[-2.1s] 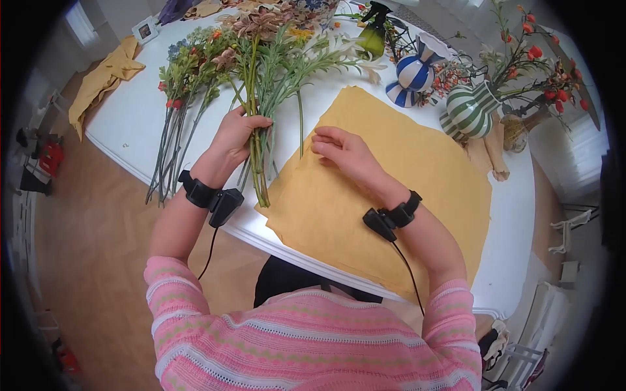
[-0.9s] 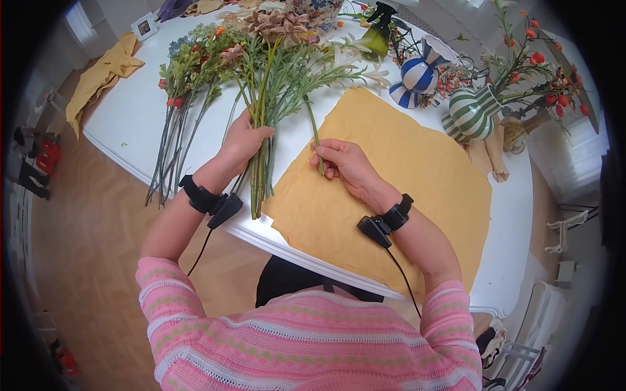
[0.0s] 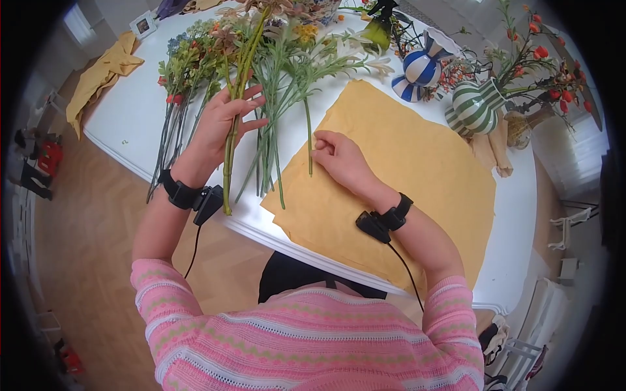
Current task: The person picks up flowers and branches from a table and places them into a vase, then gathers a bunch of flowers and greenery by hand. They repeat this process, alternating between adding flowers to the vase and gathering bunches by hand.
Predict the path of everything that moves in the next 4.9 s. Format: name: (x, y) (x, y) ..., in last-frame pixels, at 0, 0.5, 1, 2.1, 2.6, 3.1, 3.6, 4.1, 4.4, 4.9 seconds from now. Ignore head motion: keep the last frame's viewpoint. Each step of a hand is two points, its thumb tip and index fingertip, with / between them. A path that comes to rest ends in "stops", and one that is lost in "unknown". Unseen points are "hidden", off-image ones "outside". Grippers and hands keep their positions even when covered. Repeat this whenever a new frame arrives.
bunch of dusty pink orchid stems: (242, 78) (251, 85) (231, 79) (242, 81) (257, 84) stops
white lily stem with pink bloom: (274, 98) (289, 103) (332, 99) (365, 115) (347, 120) (344, 126) (342, 123) (358, 123) (361, 120) (360, 116)
white lily stem: (284, 100) (292, 110) (334, 104) (374, 125) (356, 131) (360, 134) (369, 132) (374, 131) stops
left hand: (251, 103)/(252, 76) (262, 110)/(263, 83) (241, 103)/(243, 79) (248, 109)/(252, 98) (266, 115)/(250, 95) (355, 151)/(354, 150) (357, 144)/(367, 137) (368, 146)/(369, 143) (366, 144)/(370, 145) (368, 154)/(370, 145)
right hand: (313, 151)/(316, 143) (277, 136)/(271, 136) (332, 128)/(317, 125) (377, 163)/(357, 151) (348, 182)/(333, 178) (344, 196)/(335, 189) (372, 170)/(356, 168) (375, 168)/(364, 163) (369, 174)/(373, 158) (374, 152)/(381, 142)

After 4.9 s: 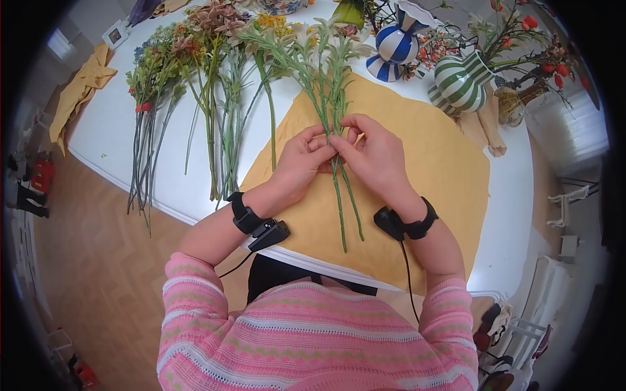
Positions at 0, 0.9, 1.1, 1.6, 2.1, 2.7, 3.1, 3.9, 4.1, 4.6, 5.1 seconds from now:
white lily stem with pink bloom: (321, 103) (332, 99) (333, 102) (337, 102) (339, 83) (375, 62) (379, 122) (479, 115) (551, 85) hidden (563, 51)
white lily stem: (335, 112) (344, 114) (345, 116) (352, 144) (350, 144) (334, 136) (327, 126) (331, 125) (331, 119) (327, 113) (332, 107)
left hand: (334, 143)/(337, 132) (343, 156)/(348, 142) (345, 159)/(352, 148) (350, 169)/(351, 156) (349, 186)/(350, 174) (341, 173)/(343, 162) (328, 150)/(330, 139) (336, 153)/(338, 139) (333, 150)/(335, 137) (328, 140)/(329, 129) (334, 141)/(336, 122)
right hand: (338, 141)/(348, 128) (346, 126)/(352, 122) (346, 126)/(353, 124) (343, 98)/(349, 94) (341, 74)/(347, 67) (373, 55)/(381, 37) (393, 145)/(407, 107) (454, 157)/(441, 148) (512, 137)/(497, 122) unknown

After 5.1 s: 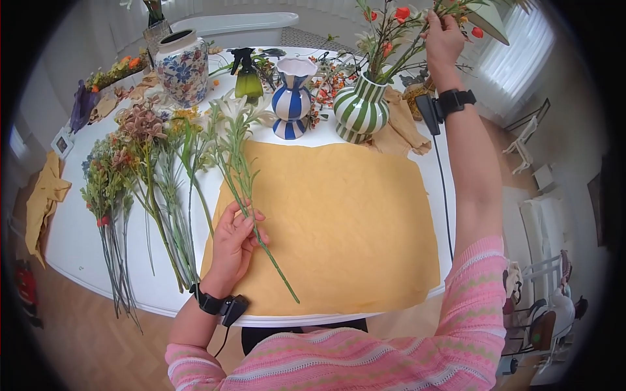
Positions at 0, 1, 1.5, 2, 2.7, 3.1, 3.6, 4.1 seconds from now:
white lily stem with pink bloom: (435, 22) (426, 32) (425, 46) (432, 65) (435, 59) stops
white lily stem: (241, 191) (242, 182) (243, 182) (244, 185) (244, 189) (255, 197) (273, 170) (293, 132)
left hand: (250, 218)/(249, 200) (252, 220)/(251, 201) (252, 220)/(252, 202) (253, 221)/(253, 202) (257, 223)/(255, 203) (266, 225)/(264, 204) (220, 208)/(201, 193) (195, 207)/(180, 208)
right hand: (430, 11)/(428, 16) (396, 39)/(397, 43) (385, 65)/(393, 72) (380, 80)/(382, 85) (318, 173)/(314, 174) (265, 243)/(268, 241) (289, 198)/(281, 207) (320, 173)/(300, 181)

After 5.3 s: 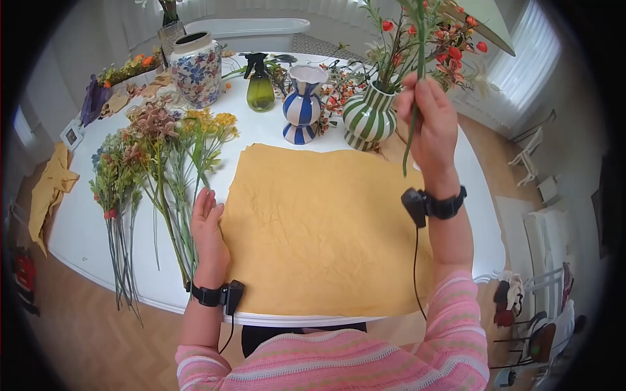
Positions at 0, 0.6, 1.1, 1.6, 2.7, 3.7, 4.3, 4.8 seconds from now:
white lily stem: (421, 49) (405, 26) (389, 36) (379, 38) (382, 40) (392, 46) (389, 50) (365, 47)
left hand: (220, 207)/(206, 190) (227, 208)/(217, 190) (229, 209)/(220, 190) (229, 209)/(220, 190) (230, 210)/(225, 193) stops
right hand: (425, 81)/(401, 79) (398, 35)/(395, 44) (380, 61)/(384, 68) (379, 79)/(381, 82) (386, 75)/(388, 78) (395, 82)/(398, 78) (400, 83)/(407, 80) (387, 82)/(401, 79)

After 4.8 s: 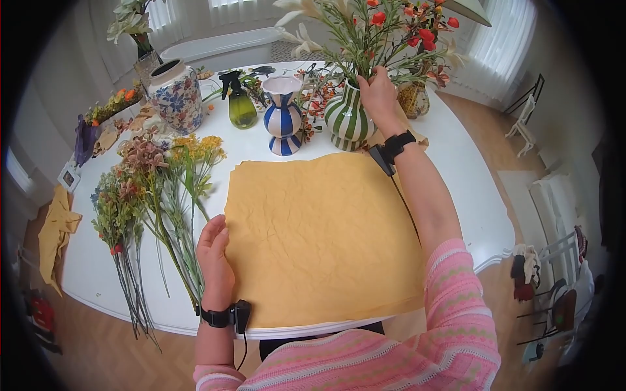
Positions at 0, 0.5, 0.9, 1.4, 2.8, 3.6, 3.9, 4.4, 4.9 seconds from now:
bunch of dusty pink orchid stems: (154, 205) (154, 205) (154, 205) (154, 205) (154, 205) (154, 205) (154, 205) (161, 220) (152, 210)
yellow flower stem: (193, 211) (193, 211) (193, 211) (193, 211) (193, 211) (189, 251) (212, 221) (222, 219) (220, 218)
left hand: (224, 232)/(222, 218) (225, 233)/(220, 218) (224, 234)/(217, 218) (225, 232)/(219, 219) (242, 253)/(238, 234) (296, 330)/(305, 325) (253, 314)/(259, 309) (174, 251)/(165, 245) (160, 234)/(158, 228)
right hand: (361, 78)/(375, 72) (359, 84)/(369, 73) (359, 87)/(366, 77) (356, 95)/(363, 81) (232, 238)/(228, 239) (195, 274)/(196, 284) (224, 241)/(221, 252) (246, 249)/(244, 253) (248, 248)/(246, 250)

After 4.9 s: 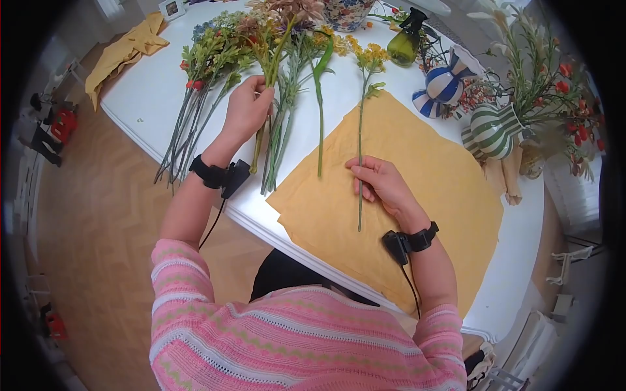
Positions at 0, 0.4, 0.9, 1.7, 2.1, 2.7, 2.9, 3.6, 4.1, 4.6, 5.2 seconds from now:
bunch of dusty pink orchid stems: (270, 68) (272, 44) (339, 60) (382, 87) (393, 82) (416, 77) (431, 74) (397, 63) (396, 71) (392, 70) (394, 89)
yellow flower stem: (361, 122) (365, 120) (375, 119) (381, 121) stops
left hand: (273, 93)/(271, 87) (275, 66)/(277, 60) (341, 110)/(341, 97) (381, 139)/(376, 119) (313, 77)/(308, 57) (276, 73)/(270, 61) (282, 71)/(275, 57) (397, 81)/(414, 84) (399, 97)/(404, 86) (400, 113)/(400, 97) (389, 124)/(382, 117)
right hand: (357, 168)/(349, 168) (357, 168)/(350, 169) (366, 172)/(370, 162) (372, 161)/(376, 140) (387, 158)/(392, 135) (410, 157)/(415, 133) (422, 156)/(426, 132) (427, 160)/(414, 134) (406, 167)/(401, 139) (406, 169)/(405, 147) (430, 150)/(422, 138)

